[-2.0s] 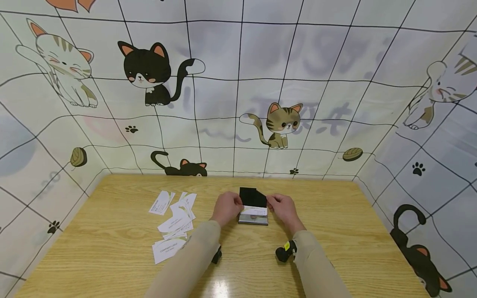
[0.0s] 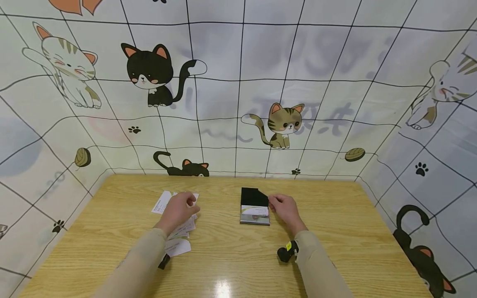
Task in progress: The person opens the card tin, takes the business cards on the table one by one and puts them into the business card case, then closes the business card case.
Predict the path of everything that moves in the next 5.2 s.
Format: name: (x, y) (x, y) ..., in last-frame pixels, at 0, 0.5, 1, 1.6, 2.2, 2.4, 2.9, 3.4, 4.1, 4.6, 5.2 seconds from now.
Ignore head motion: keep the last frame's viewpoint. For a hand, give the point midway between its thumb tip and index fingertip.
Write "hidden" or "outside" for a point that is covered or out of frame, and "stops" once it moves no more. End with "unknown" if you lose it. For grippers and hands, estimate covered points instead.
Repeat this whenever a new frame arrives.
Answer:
white business card: (176, 223) (176, 223) (176, 223) (178, 223) (181, 221) (186, 218) (202, 214) (222, 208) (243, 206) (246, 207) (253, 206)
left hand: (200, 207) (180, 214) (171, 226) (171, 232) (172, 219) (178, 215) (193, 209) (214, 203) (235, 200) (240, 201) (247, 201)

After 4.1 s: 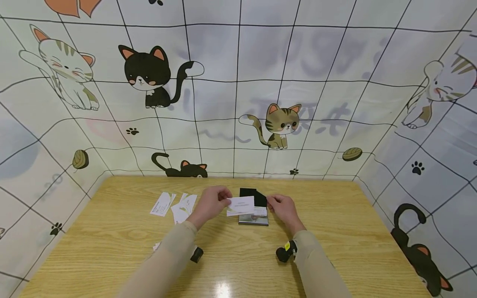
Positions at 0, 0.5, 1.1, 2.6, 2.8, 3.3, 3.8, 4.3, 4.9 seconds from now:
white business card: (241, 206) (244, 207) (252, 207) (254, 208) stops
left hand: (233, 201) (238, 201) (245, 201) (247, 202) (247, 205) (247, 209) (246, 208) (224, 204) (197, 205)

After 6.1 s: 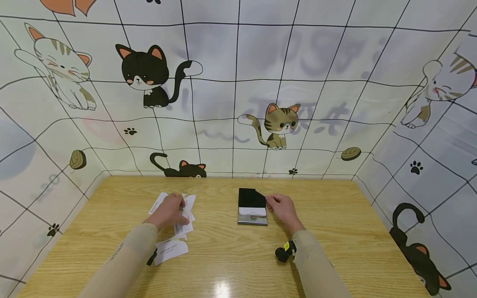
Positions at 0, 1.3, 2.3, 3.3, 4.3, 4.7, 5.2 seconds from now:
white business card: (182, 222) (193, 215) (226, 210) (248, 205) (252, 206) (253, 208) (254, 211)
left hand: (189, 216) (198, 198) (226, 197) (242, 194) (246, 198) (246, 202) (245, 209)

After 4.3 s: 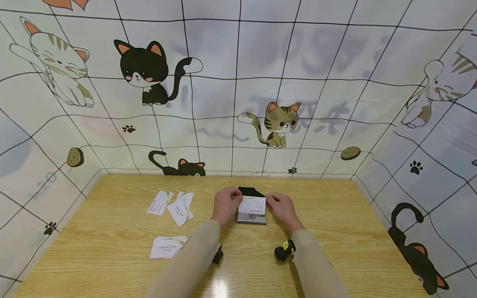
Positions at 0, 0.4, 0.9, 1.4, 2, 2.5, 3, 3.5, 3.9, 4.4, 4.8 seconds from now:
white business card: (178, 213) (178, 213) (178, 213) (178, 213) (178, 213) (178, 213) (178, 213) (181, 215) (181, 214) (186, 214) (195, 210)
left hand: (245, 197) (245, 201) (244, 208) (243, 207) (219, 203) (196, 203) (186, 208) (184, 208) (184, 205) (189, 200) (199, 197)

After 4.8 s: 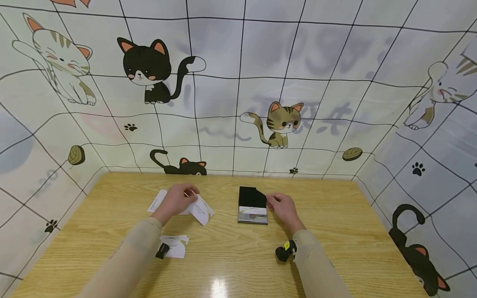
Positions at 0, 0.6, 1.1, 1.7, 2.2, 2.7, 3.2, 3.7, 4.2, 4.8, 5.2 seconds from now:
white business card: (200, 210) (221, 206) (236, 203) (243, 201) (251, 204) (254, 205) (254, 206) (253, 209) stops
left hand: (200, 196) (219, 193) (232, 192) (239, 192) (245, 196) (246, 198) (244, 201) (243, 207) (243, 207) (237, 204) (216, 197)

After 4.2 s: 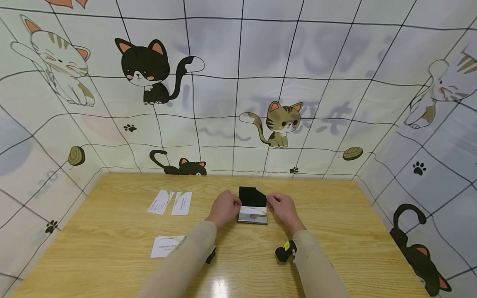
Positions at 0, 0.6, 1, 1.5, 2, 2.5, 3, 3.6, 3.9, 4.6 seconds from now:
white business card: (182, 204) (182, 204) (182, 204) (182, 204) (182, 204) (184, 204) (182, 203) (190, 200) (196, 199) (214, 200)
left hand: (243, 207) (236, 204) (216, 198) (190, 198) (189, 200) (189, 201) (187, 194) (191, 184) (196, 185) (210, 188)

